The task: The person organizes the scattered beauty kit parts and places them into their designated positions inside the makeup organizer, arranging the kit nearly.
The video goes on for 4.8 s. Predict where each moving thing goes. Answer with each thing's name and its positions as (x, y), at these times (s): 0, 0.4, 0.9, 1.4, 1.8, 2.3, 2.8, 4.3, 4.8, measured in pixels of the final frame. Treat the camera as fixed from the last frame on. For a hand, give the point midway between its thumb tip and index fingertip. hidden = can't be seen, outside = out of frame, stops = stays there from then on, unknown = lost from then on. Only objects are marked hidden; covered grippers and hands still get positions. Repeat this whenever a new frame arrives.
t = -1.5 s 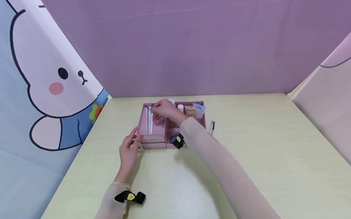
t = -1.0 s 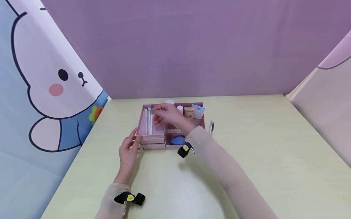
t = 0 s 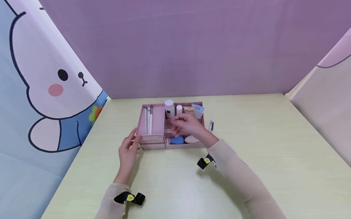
cream makeup brush with dark tip: (211, 131) (211, 131) (211, 131) (211, 131) (211, 131) (211, 136) (217, 139) (222, 135) (218, 134)
right hand: (171, 123) (180, 127) (192, 127) (205, 125) (211, 128) (211, 133) (214, 135) (218, 129) (218, 128)

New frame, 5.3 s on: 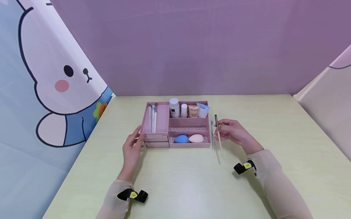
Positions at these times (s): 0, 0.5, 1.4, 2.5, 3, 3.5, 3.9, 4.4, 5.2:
cream makeup brush with dark tip: (219, 135) (207, 135) (191, 130) (173, 124) (168, 119) (163, 116) (161, 113) (160, 114) (159, 116)
right hand: (216, 129) (205, 129) (189, 121) (172, 113) (166, 110) (162, 107) (160, 103) (158, 106) (156, 109)

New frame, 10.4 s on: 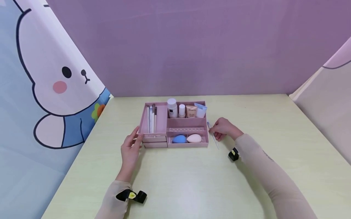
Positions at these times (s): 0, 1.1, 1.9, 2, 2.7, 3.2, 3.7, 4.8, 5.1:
white makeup brush: (213, 135) (221, 133) (222, 134) (222, 133) (222, 128) (217, 127) (208, 126) (189, 125) (185, 125)
right hand: (211, 133) (215, 131) (217, 128) (217, 127) (217, 122) (212, 121) (204, 120) (185, 119) (181, 118)

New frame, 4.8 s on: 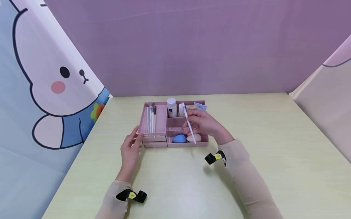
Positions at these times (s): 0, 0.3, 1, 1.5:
white makeup brush: (189, 124) (185, 124) (173, 121) (167, 118)
right hand: (185, 119) (180, 118) (169, 115) (163, 112)

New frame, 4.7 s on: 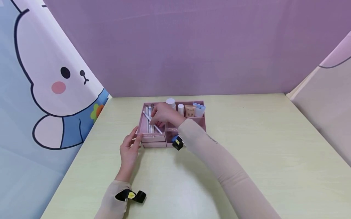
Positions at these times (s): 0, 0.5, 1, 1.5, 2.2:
right hand: (149, 122) (150, 121) (151, 119) (152, 118) (167, 123)

